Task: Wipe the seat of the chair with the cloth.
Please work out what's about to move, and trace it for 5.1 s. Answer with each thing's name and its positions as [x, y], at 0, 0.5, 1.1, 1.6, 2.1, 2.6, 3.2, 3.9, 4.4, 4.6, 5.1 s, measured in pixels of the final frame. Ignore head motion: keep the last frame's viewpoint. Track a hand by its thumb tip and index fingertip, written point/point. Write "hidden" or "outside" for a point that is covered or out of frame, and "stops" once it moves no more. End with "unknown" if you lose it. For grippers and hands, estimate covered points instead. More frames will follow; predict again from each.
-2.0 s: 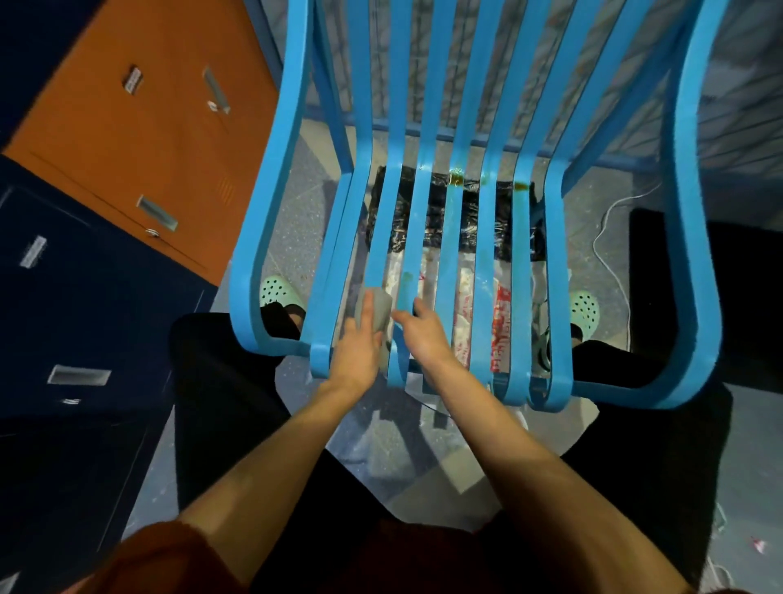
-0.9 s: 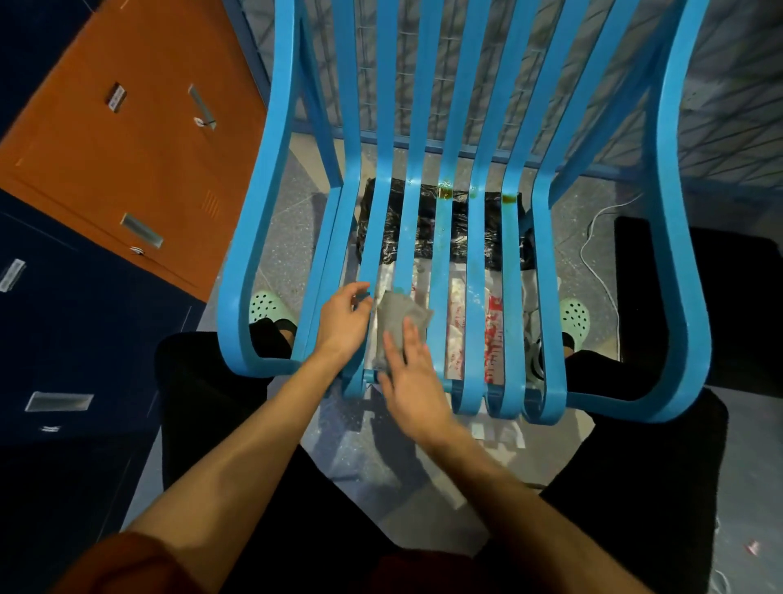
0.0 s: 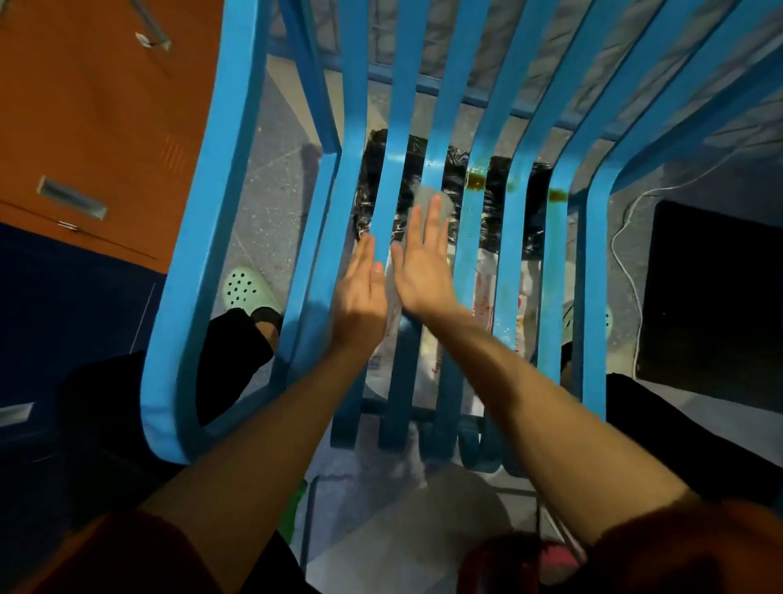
gray cloth: [431, 208] [410, 313] [426, 241] [424, 201] [429, 165] [429, 192] [398, 398] [434, 173] [412, 303] [412, 312] [426, 181]
left hand: [377, 262]/[370, 238] [365, 268]/[365, 231] [365, 275]/[367, 234] [364, 268]/[365, 234] [363, 270]/[366, 233] [364, 263]/[365, 233] stops
right hand: [399, 237]/[423, 202] [394, 377]/[395, 314] [411, 291]/[415, 232] [417, 243]/[418, 190] [418, 198]/[427, 153] [423, 248]/[423, 186] [386, 467]/[381, 404] [430, 222]/[427, 161] [404, 354]/[394, 291] [401, 364]/[389, 302] [426, 222]/[425, 160]

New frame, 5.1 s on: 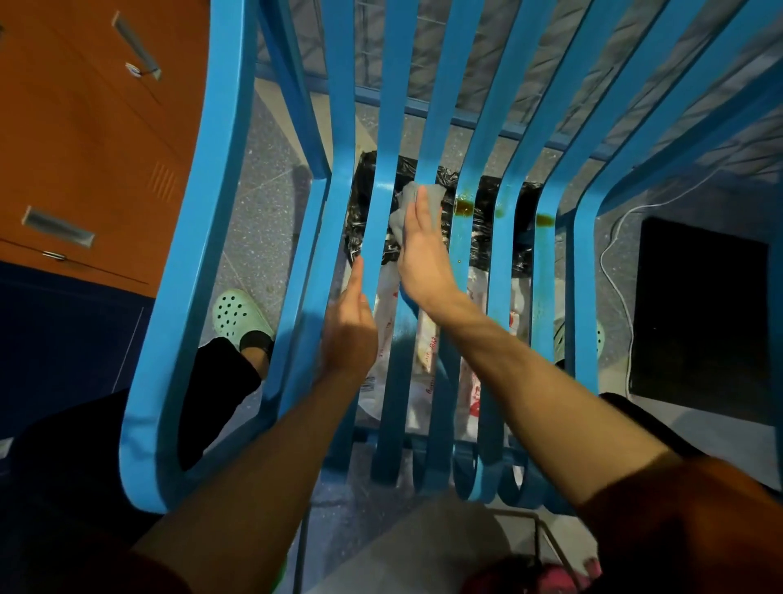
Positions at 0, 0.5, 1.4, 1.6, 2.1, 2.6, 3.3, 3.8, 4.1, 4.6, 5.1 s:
gray cloth: [416, 208] [385, 421] [427, 393] [428, 389] [428, 393] [448, 209] [428, 412] [445, 242] [453, 191] [449, 201] [430, 426]
left hand: [355, 291]/[355, 256] [360, 292]/[354, 254] [408, 310]/[409, 273] [408, 310]/[409, 274] [410, 310]/[409, 274] [404, 310]/[408, 276] stops
right hand: [417, 248]/[414, 188] [395, 471]/[382, 404] [434, 416]/[452, 368] [430, 429]/[448, 372] [421, 420]/[454, 374] [448, 235]/[485, 194] [416, 442]/[457, 397] [453, 256]/[482, 218] [458, 217]/[489, 183] [457, 237]/[486, 191] [423, 467]/[451, 411]

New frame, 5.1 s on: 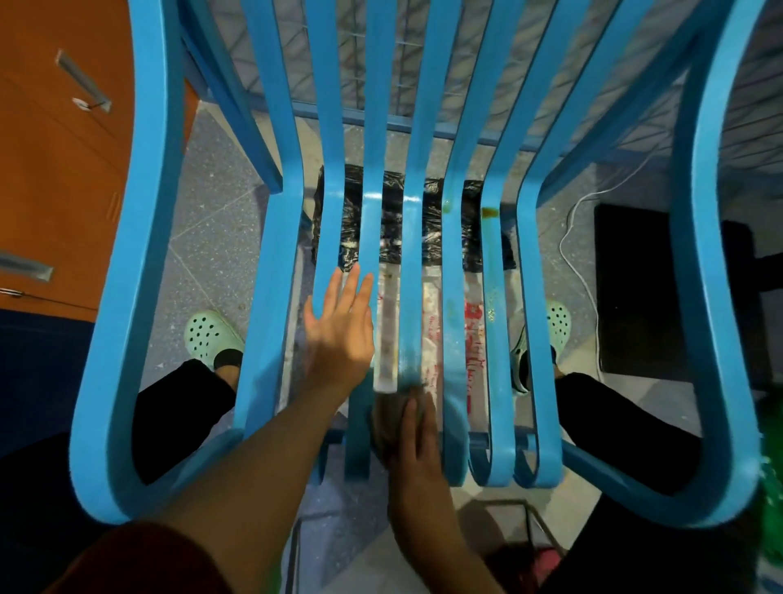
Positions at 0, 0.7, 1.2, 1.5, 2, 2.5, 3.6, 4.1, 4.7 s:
gray cloth: [398, 418] [409, 198] [411, 164] [411, 184] [404, 322] [404, 324] [398, 390] [454, 483] [456, 434]
left hand: [363, 310]/[364, 278] [364, 309]/[364, 275] [367, 316]/[366, 276] [365, 312]/[366, 278] [363, 310]/[366, 278] [364, 310]/[364, 275] [363, 309]/[364, 273] [406, 354]/[401, 315] [425, 325]/[416, 282]
right hand: [395, 459]/[414, 400] [417, 219]/[438, 190] [403, 167]/[418, 165] [417, 192]/[419, 188] [401, 335]/[401, 326] [404, 328]/[406, 326] [398, 400]/[408, 392] [470, 472]/[444, 443] [422, 505]/[433, 441]

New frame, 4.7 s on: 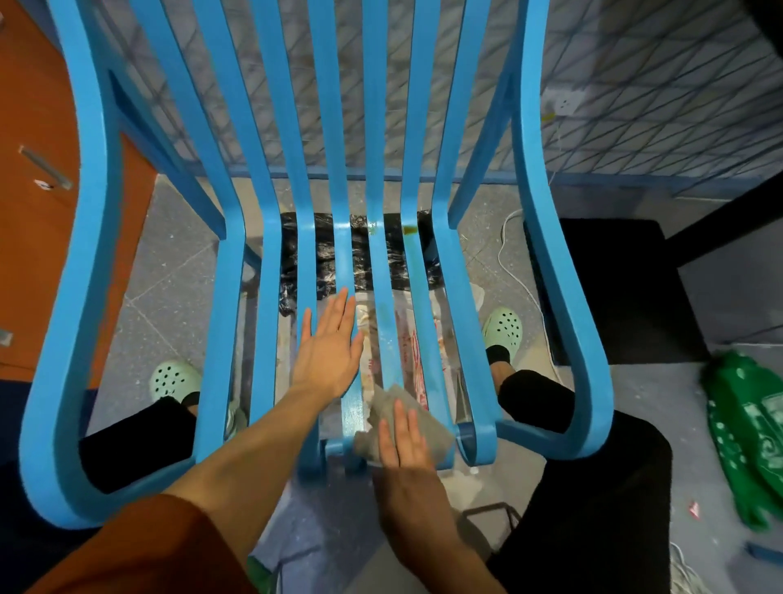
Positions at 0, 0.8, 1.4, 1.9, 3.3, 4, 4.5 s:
gray cloth: [399, 423] [373, 246] [396, 398] [363, 190] [377, 319] [339, 281] [382, 373]
left hand: [359, 329]/[348, 295] [351, 329]/[346, 306] [354, 328]/[349, 297] [352, 330]/[347, 303] [353, 330]/[341, 300] [350, 326]/[342, 315] [352, 329]/[343, 302]
right hand: [375, 495]/[378, 431] [380, 279]/[378, 233] [395, 439]/[388, 383] [393, 201]/[373, 186] [386, 320]/[366, 318] [355, 287]/[337, 283] [383, 385]/[383, 384]

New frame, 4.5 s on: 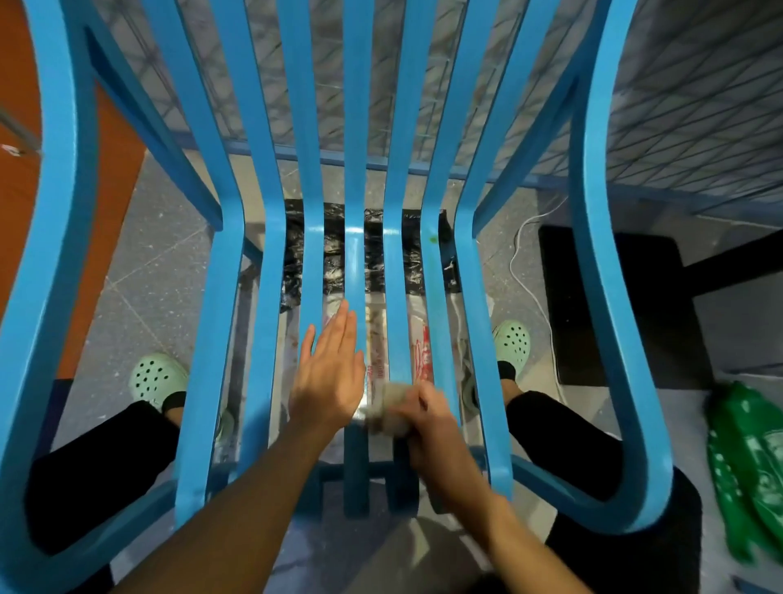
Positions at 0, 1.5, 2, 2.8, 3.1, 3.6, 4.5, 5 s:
gray cloth: [390, 408] [432, 445] [417, 260] [436, 337] [423, 234] [420, 221] [437, 400] [417, 227]
left hand: [358, 351]/[350, 317] [389, 348]/[371, 307] [388, 354]/[374, 318] [392, 334]/[383, 297] stops
right hand: [391, 422]/[391, 421] [436, 484]/[426, 434] [436, 282]/[418, 257] [457, 349]/[438, 326] [448, 245]/[432, 234] [439, 226]/[426, 220] [454, 418]/[434, 404] [441, 237]/[431, 229]

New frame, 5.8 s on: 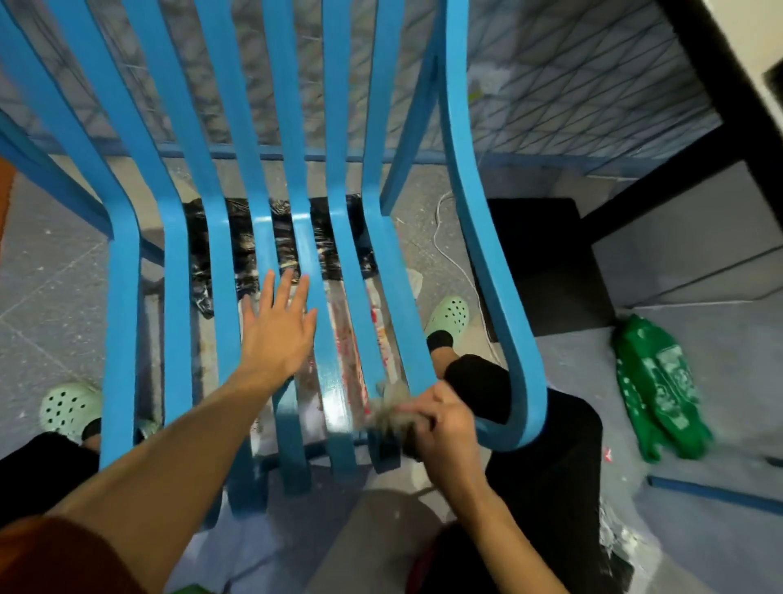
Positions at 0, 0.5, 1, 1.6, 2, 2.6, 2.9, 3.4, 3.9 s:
gray cloth: [391, 414] [416, 406] [378, 261] [374, 262] [413, 416] [373, 251] [371, 257] [415, 422] [394, 327]
left hand: [312, 307]/[301, 273] [341, 324]/[331, 287] [351, 299]/[340, 271] [349, 295]/[339, 265] [356, 314]/[345, 274] [355, 313]/[345, 274] [352, 314]/[342, 277] [307, 336]/[296, 297] [297, 353]/[282, 312]
right hand: [419, 411]/[393, 413] [422, 453]/[418, 399] [380, 289]/[379, 247] [374, 277]/[373, 258] [422, 444]/[402, 394] [390, 265]/[375, 249] [386, 278]/[372, 258] [428, 444]/[407, 411] [391, 354]/[384, 321]

